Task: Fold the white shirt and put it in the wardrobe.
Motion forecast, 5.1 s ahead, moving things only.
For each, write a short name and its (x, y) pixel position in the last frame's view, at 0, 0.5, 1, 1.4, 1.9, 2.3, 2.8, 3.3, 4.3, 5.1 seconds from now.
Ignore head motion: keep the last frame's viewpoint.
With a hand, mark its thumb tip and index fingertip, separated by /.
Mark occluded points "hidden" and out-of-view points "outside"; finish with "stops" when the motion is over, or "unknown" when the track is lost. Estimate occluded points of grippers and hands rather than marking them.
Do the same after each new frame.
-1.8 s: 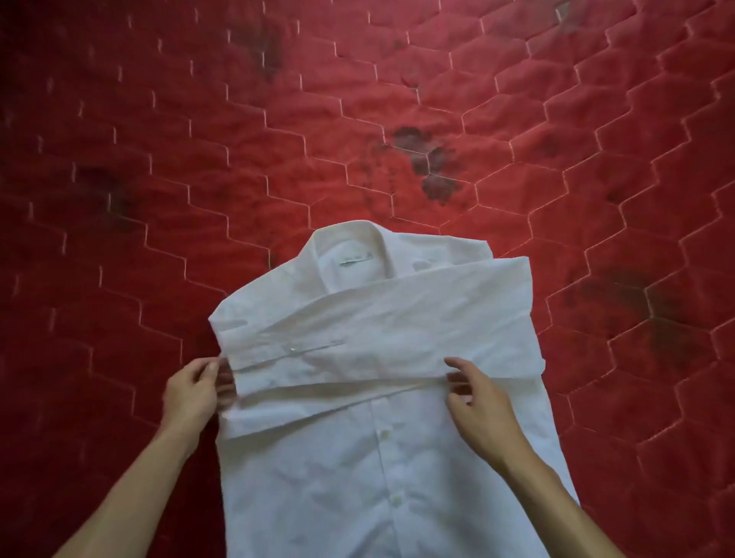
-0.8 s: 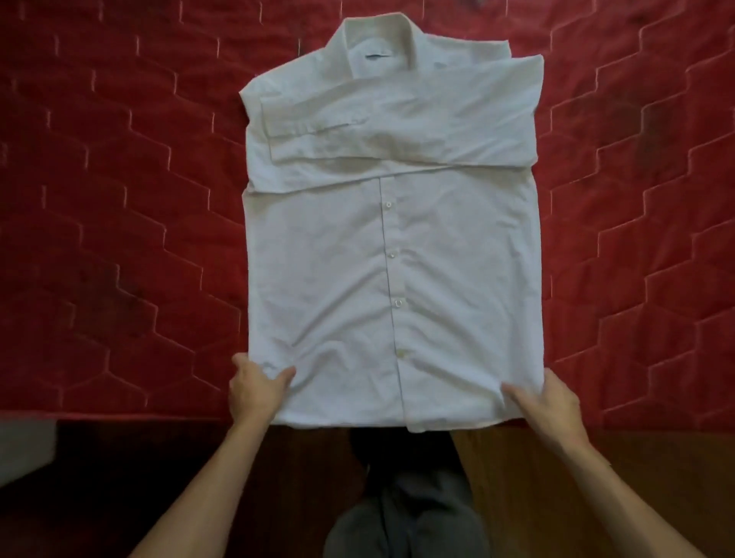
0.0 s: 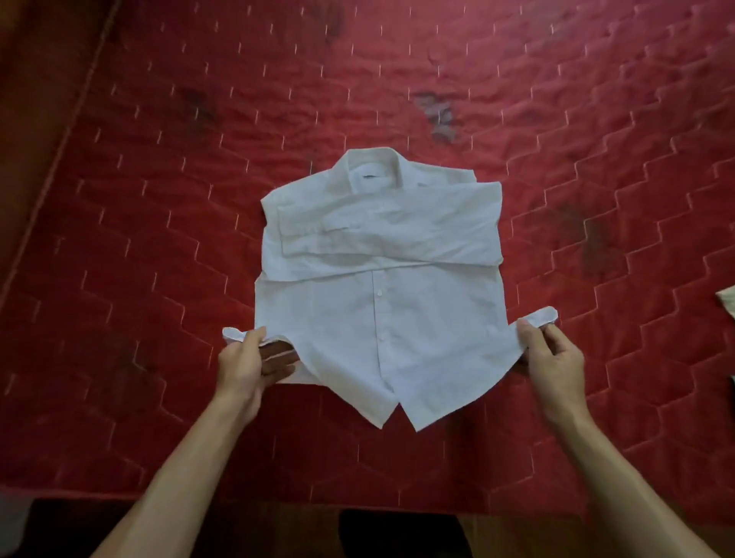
white button-up shirt: (381, 288) (386, 230) (386, 240) (362, 240) (310, 248) (316, 263) (296, 222) (313, 229) stops
left hand: (266, 332)/(278, 339) (284, 186)/(269, 182) (301, 263)/(286, 275) (293, 273)/(291, 276) (270, 277)/(277, 292) (276, 306)/(281, 317) (238, 237)/(258, 238) (306, 238)/(304, 212) (310, 223)/(297, 196) (304, 221)/(296, 197)
right hand: (520, 320)/(520, 351) (465, 189)/(481, 172) (472, 251)/(479, 252) (434, 225)/(423, 199) (310, 271)/(333, 251) (361, 300)/(362, 307) (353, 205)/(345, 207) (312, 245)/(313, 223) (345, 205)/(367, 183) (350, 195)/(357, 190)

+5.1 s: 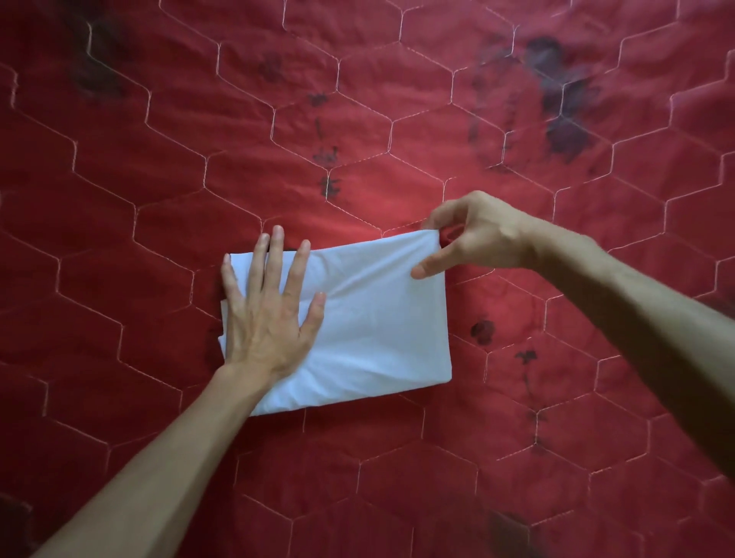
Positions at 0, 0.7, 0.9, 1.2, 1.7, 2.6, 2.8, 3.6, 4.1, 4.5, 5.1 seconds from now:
white button-up shirt: (342, 320) (341, 321) (338, 325) (338, 377) hidden hidden hidden hidden hidden hidden hidden
left hand: (316, 292)/(299, 241) (272, 286)/(237, 247) (272, 318)/(211, 305) (276, 392)/(256, 403) unknown
right hand: (412, 275)/(422, 258) (429, 287)/(465, 250) (417, 304)/(453, 293) (390, 381)/(406, 383) unknown

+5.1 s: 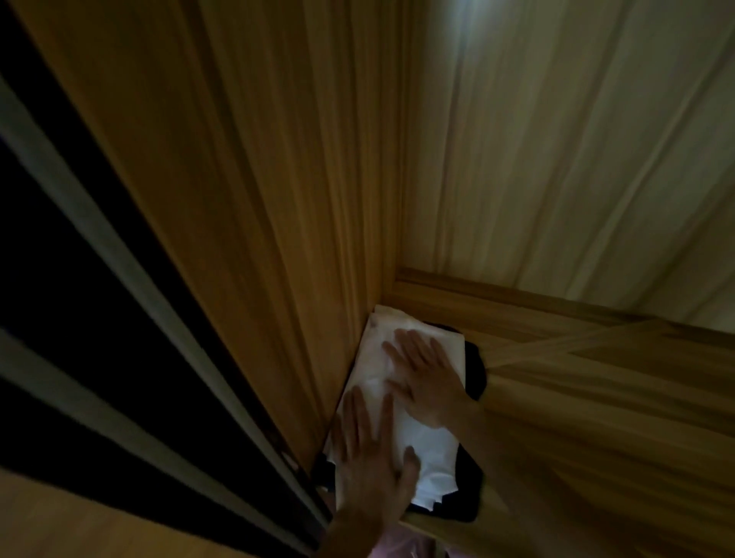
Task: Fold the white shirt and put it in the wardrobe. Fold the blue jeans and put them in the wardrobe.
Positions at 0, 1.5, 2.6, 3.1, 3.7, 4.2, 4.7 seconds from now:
left hand: (411, 454)/(385, 399) outside unknown
right hand: (386, 382)/(388, 340) outside unknown

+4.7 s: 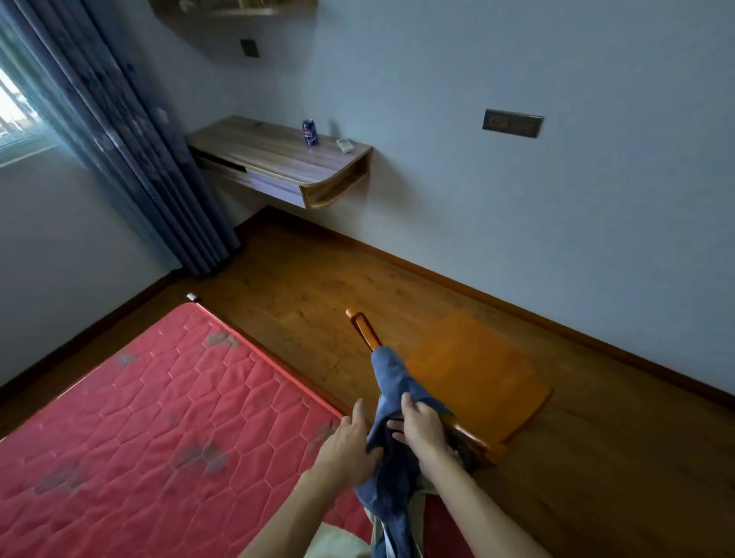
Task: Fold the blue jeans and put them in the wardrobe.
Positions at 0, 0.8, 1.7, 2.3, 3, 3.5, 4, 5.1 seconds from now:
blue jeans: (393, 443) (298, 419) (111, 557) outside outside outside outside outside
left hand: (379, 447)/(359, 398) (224, 439)/(234, 431) outside outside unknown
right hand: (406, 397)/(395, 407) (229, 487)/(253, 453) outside outside outside outside outside unknown

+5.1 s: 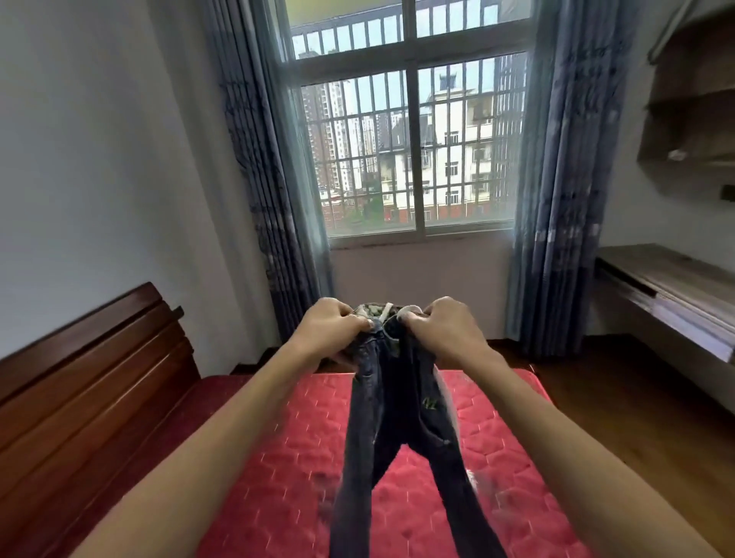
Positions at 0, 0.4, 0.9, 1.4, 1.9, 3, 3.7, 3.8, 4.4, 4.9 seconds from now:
blue jeans: (396, 414) (419, 412) (424, 427) (390, 439) (332, 382) outside outside outside outside outside
left hand: (373, 327)/(363, 338) (379, 300)/(393, 303) (381, 336)/(345, 313) (370, 358)/(370, 329) (304, 289)/(292, 269) outside outside outside outside outside
right hand: (408, 311)/(427, 337) (366, 327)/(377, 302) (411, 324)/(407, 301) (430, 337)/(434, 322) (361, 266)/(354, 246) outside outside outside outside outside

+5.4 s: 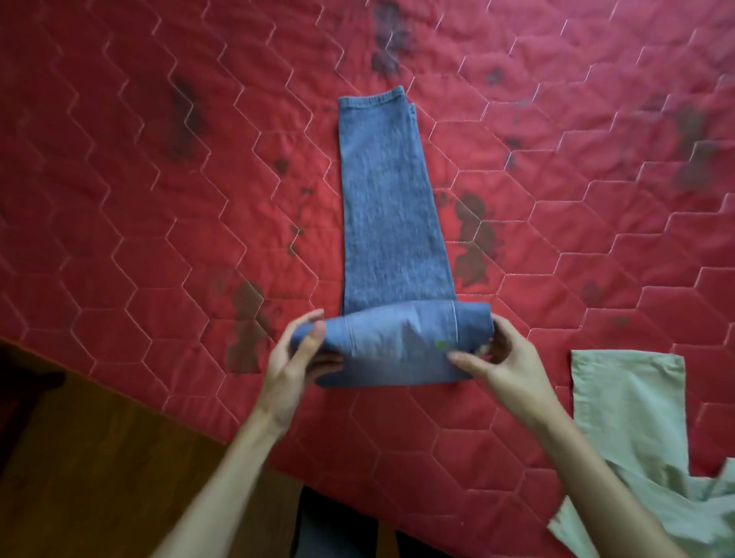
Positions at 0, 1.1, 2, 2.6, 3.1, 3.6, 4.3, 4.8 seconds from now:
blue jeans: (396, 293) (402, 365) (396, 264) (394, 264) (394, 264) (398, 284) (354, 309) hidden
left hand: (330, 329)/(329, 320) (335, 360)/(319, 359) (401, 249)/(397, 211) (385, 283)/(381, 245) (412, 243)/(416, 208) (372, 282)/(328, 273) (202, 337)/(256, 297) unknown
right hand: (448, 363)/(464, 322) (469, 366)/(459, 364) (409, 258)/(421, 222) (433, 286)/(453, 257) (419, 258)/(431, 220) (435, 287)/(458, 294) (551, 448)/(433, 318) unknown

